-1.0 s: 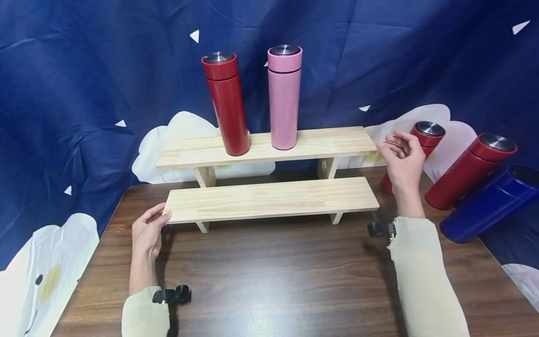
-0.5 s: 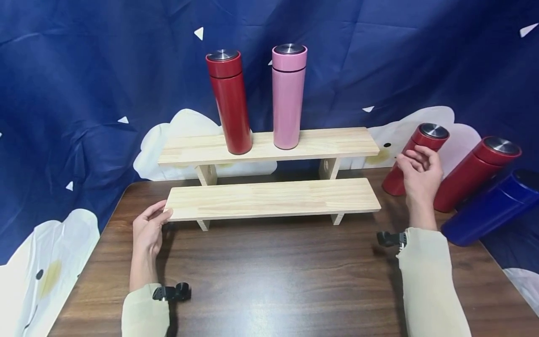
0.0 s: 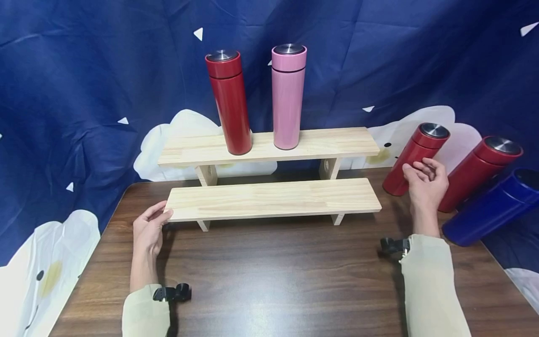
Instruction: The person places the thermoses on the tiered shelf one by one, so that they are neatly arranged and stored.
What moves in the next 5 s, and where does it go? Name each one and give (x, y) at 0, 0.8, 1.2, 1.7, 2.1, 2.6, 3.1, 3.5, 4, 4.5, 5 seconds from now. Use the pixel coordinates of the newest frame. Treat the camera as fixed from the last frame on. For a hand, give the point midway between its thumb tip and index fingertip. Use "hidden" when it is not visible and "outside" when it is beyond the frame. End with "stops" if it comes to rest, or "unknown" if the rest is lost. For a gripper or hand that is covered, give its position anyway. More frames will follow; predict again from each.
red thermos: (414, 158) (414, 158) (414, 158) (414, 160) (414, 159) (414, 160) (417, 160) (418, 151) (423, 146) (427, 137) (429, 130)
right hand: (419, 163) (418, 175) (414, 179) (410, 177) (409, 175) (409, 174) (410, 174) (407, 169) (404, 167) (406, 159) (406, 152)

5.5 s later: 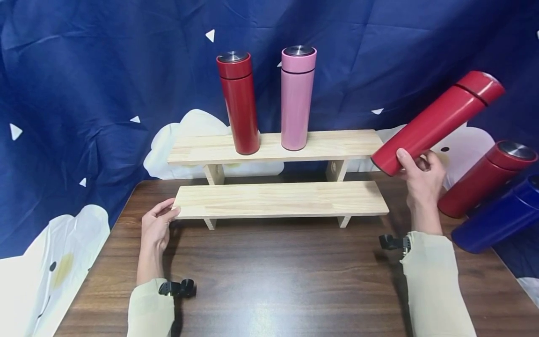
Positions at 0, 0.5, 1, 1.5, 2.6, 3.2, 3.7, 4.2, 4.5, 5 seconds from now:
red thermos: (435, 124) (426, 118) (417, 110) (406, 103) (380, 98) (365, 97) (354, 96) stops
right hand: (410, 149) (400, 144) (392, 138) (384, 132) (366, 124) (356, 121) (351, 120) (350, 119) (350, 120) (353, 122)

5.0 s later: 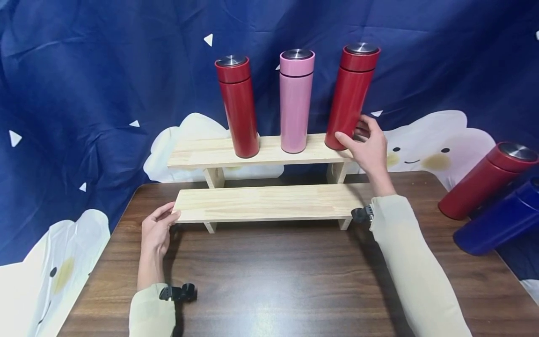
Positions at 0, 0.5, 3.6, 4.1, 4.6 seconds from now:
right hand: (353, 124) (373, 126) unknown

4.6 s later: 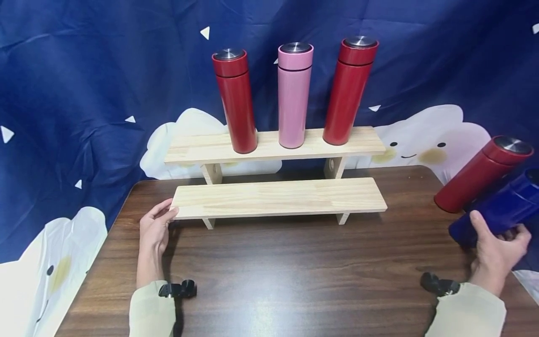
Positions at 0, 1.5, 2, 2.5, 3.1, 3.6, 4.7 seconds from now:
blue thermos: (500, 208) hidden hidden (487, 179) (466, 163) (446, 156) (398, 147)

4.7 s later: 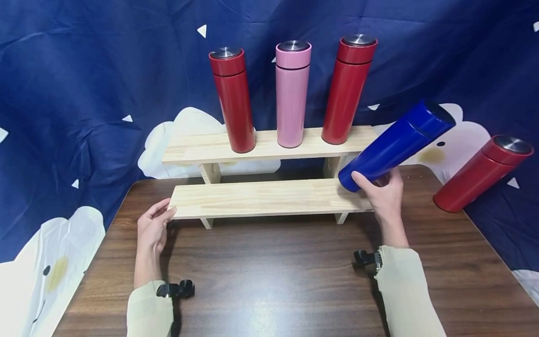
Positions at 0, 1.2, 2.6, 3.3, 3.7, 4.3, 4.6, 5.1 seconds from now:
blue thermos: (397, 147) (353, 147) (285, 153) (269, 156) stops
right hand: (369, 166) (332, 165) (283, 172) (273, 174) (272, 176) (272, 177) (273, 178) (278, 177)

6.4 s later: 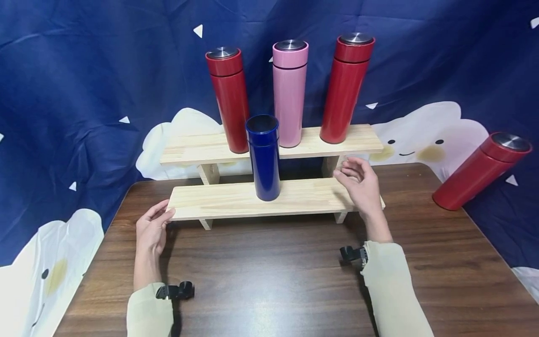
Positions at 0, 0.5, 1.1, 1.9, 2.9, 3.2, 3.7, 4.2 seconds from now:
right hand: (347, 165) (367, 165) (403, 169) (458, 188) (469, 197) (467, 194) (460, 192) (459, 190)

